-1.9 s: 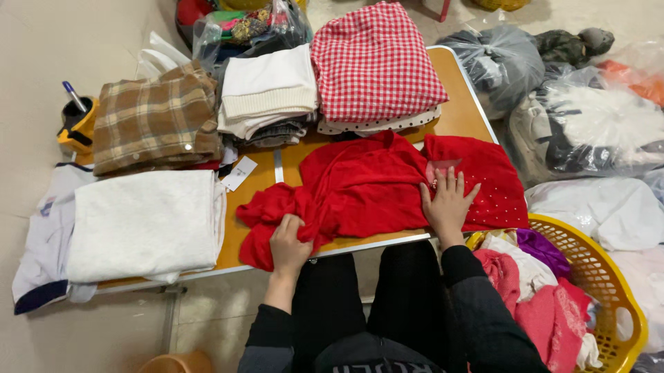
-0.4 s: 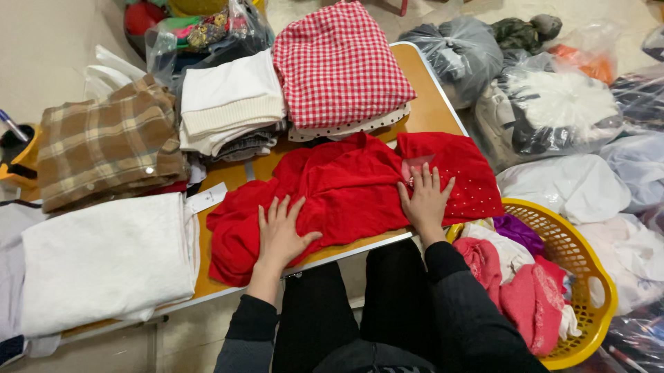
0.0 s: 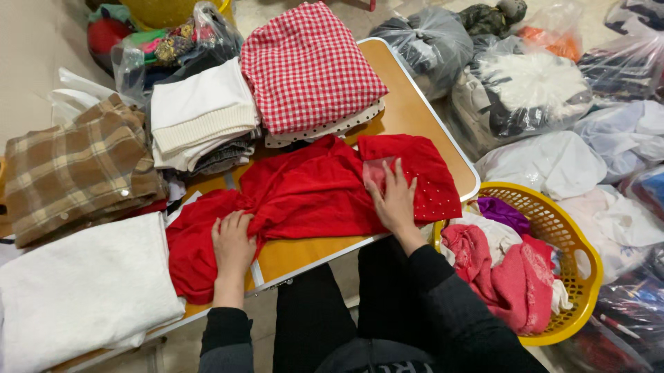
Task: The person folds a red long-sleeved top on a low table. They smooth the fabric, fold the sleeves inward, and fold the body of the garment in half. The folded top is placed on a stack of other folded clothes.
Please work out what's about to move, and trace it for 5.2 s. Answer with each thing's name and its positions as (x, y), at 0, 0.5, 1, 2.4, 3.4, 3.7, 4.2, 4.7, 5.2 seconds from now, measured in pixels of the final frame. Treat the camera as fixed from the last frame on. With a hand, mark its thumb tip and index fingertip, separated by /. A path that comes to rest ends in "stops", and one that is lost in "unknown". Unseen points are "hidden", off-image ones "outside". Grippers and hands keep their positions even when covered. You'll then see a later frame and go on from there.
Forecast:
red beaded garment: (316, 197) (309, 198) (318, 204) (313, 229) (334, 193) (339, 209) (325, 227) (310, 228) (272, 234)
left hand: (254, 239)/(251, 217) (296, 232)/(286, 207) (246, 230)/(242, 230) (298, 329)/(294, 299) (275, 308)/(267, 298) (237, 298)/(232, 294) (174, 272)/(168, 259) (181, 296)/(171, 300) (67, 264)/(53, 263)
right hand: (372, 184)/(389, 164) (419, 175)/(434, 170) (461, 160)/(472, 157) (345, 331)/(330, 315) (345, 254)/(345, 231) (345, 245)/(338, 241) (328, 298)/(325, 292) (326, 183)/(332, 179) (352, 142)/(352, 139)

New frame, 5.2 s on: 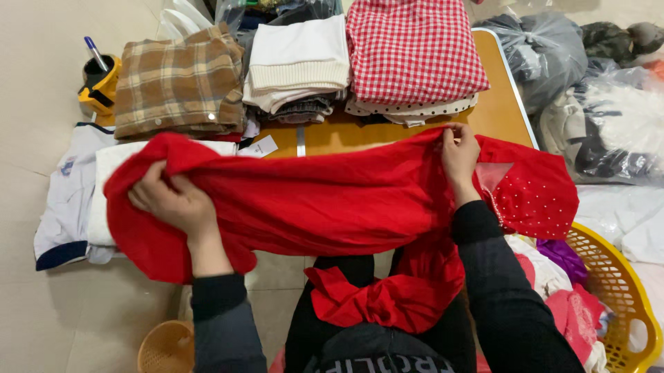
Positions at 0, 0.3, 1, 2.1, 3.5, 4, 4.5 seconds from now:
red beaded garment: (348, 197) (350, 186) (341, 194) (350, 189) (350, 197) (347, 178) (346, 194)
left hand: (176, 168)/(166, 163) (234, 156)/(212, 133) (308, 190)/(297, 170) (324, 188)/(306, 164) (414, 205)/(420, 183) (416, 133)/(412, 103) (424, 201)/(419, 197)
right hand: (448, 129)/(448, 126) (429, 145)/(444, 125) (376, 177)/(386, 151) (453, 163)/(482, 148) (569, 214)/(568, 198) (626, 206)/(630, 194) (477, 203)/(504, 182)

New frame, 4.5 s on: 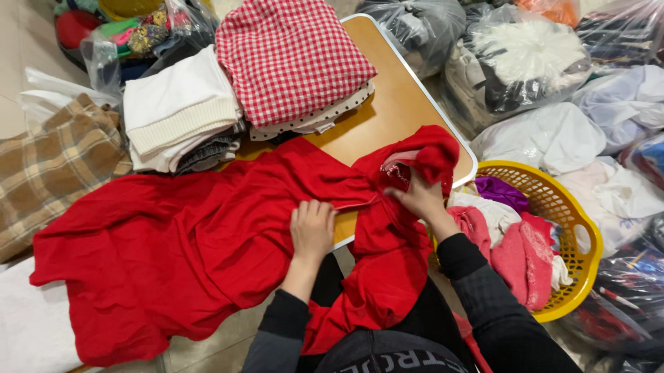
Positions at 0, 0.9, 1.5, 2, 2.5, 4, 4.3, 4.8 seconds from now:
red beaded garment: (259, 228) (245, 216) (251, 222) (254, 221) (257, 222) (264, 219) (263, 221) (276, 235)
left hand: (336, 209)/(329, 207) (295, 161)/(285, 143) (322, 192)/(312, 173) (321, 211)/(320, 191) (319, 228)/(316, 217) (231, 208)/(221, 194) (245, 227)/(235, 213) (287, 205)/(277, 182)
right hand: (391, 190)/(407, 162) (429, 104)/(432, 97) (384, 173)/(390, 154) (366, 170)/(380, 153) (372, 178)/(372, 160) (310, 218)/(305, 203) (307, 265)/(302, 256) (338, 305)/(339, 298)

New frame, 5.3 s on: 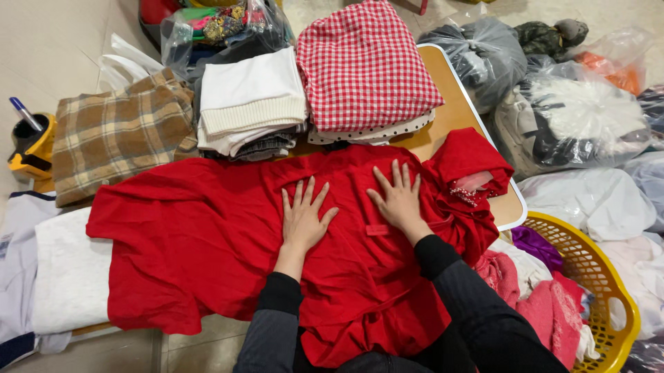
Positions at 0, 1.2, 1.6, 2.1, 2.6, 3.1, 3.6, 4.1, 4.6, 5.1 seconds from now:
red beaded garment: (322, 240) (310, 222) (315, 231) (332, 239) (331, 233) (329, 233) (334, 242) (326, 230) (318, 230) (316, 219)
left hand: (336, 209)/(325, 182) (378, 243)/(380, 233) (429, 328)/(426, 316) (410, 318)/(432, 327) (419, 285)/(421, 288) (356, 292)/(359, 295) (235, 265)/(242, 264) (267, 227)/(259, 215) (267, 220)/(263, 220) (308, 252)/(294, 240)
right hand: (369, 189)/(376, 163) (456, 287)/(457, 288) (475, 300)/(480, 301) (474, 312)/(481, 318) (436, 332)/(441, 325) (472, 183)/(477, 163) (601, 145)/(584, 139) (493, 178)/(532, 157) (470, 138)/(466, 139) (402, 230)/(401, 209)

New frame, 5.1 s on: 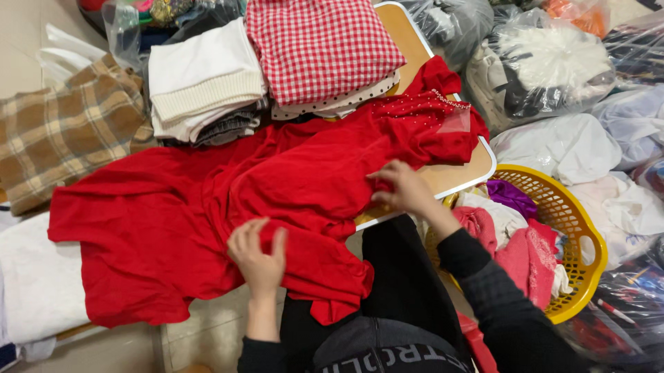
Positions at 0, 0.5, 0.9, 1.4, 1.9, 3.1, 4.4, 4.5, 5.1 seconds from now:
red beaded garment: (285, 197) (281, 211) (287, 214) (285, 218) (280, 205) (283, 212) (325, 213) (324, 213) (329, 211)
left hand: (281, 230)/(264, 220) (278, 272)/(274, 270) (347, 316)/(335, 295) (56, 260)/(61, 249) (142, 251)/(129, 244) (225, 303)/(220, 294) (358, 148)/(357, 139) (355, 155)/(355, 141) (368, 125)/(368, 121)
right hand: (374, 198)/(371, 178) (433, 203)/(431, 195) (457, 212)/(453, 206) (456, 194)/(458, 190) (424, 211)/(427, 209) (414, 252)/(414, 238) (421, 248)/(401, 246) (419, 247)/(399, 247) (447, 240)/(428, 230)

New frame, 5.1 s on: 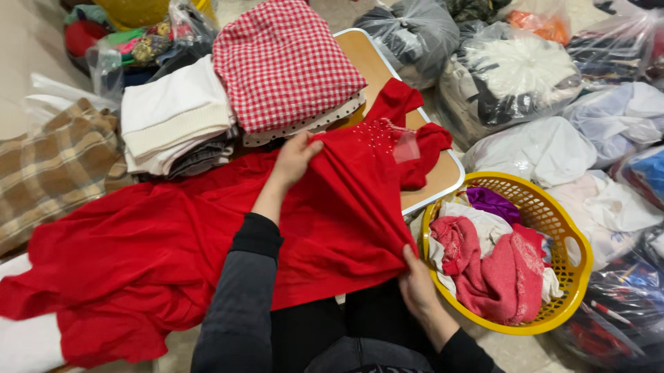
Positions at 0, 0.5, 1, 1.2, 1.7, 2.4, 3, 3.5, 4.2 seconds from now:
red beaded garment: (290, 228) (257, 236) (262, 244) (262, 251) (248, 185) (269, 219) (265, 210) (257, 222) (253, 227)
left hand: (322, 142)/(323, 139) (286, 163)/(289, 159) (263, 194)/(273, 191) (277, 215)/(281, 216) (208, 88)/(183, 44) (275, 176)/(276, 149) (269, 242)/(258, 217) (296, 262)/(295, 254) (277, 260)/(271, 247)
right hand: (407, 247)/(391, 238) (418, 207)/(402, 195) (386, 267)/(376, 259) (394, 245)/(382, 233) (453, 76)/(417, 57) (416, 227)/(402, 223) (415, 250)/(406, 245) (406, 272)/(405, 263) (408, 264)/(404, 258)

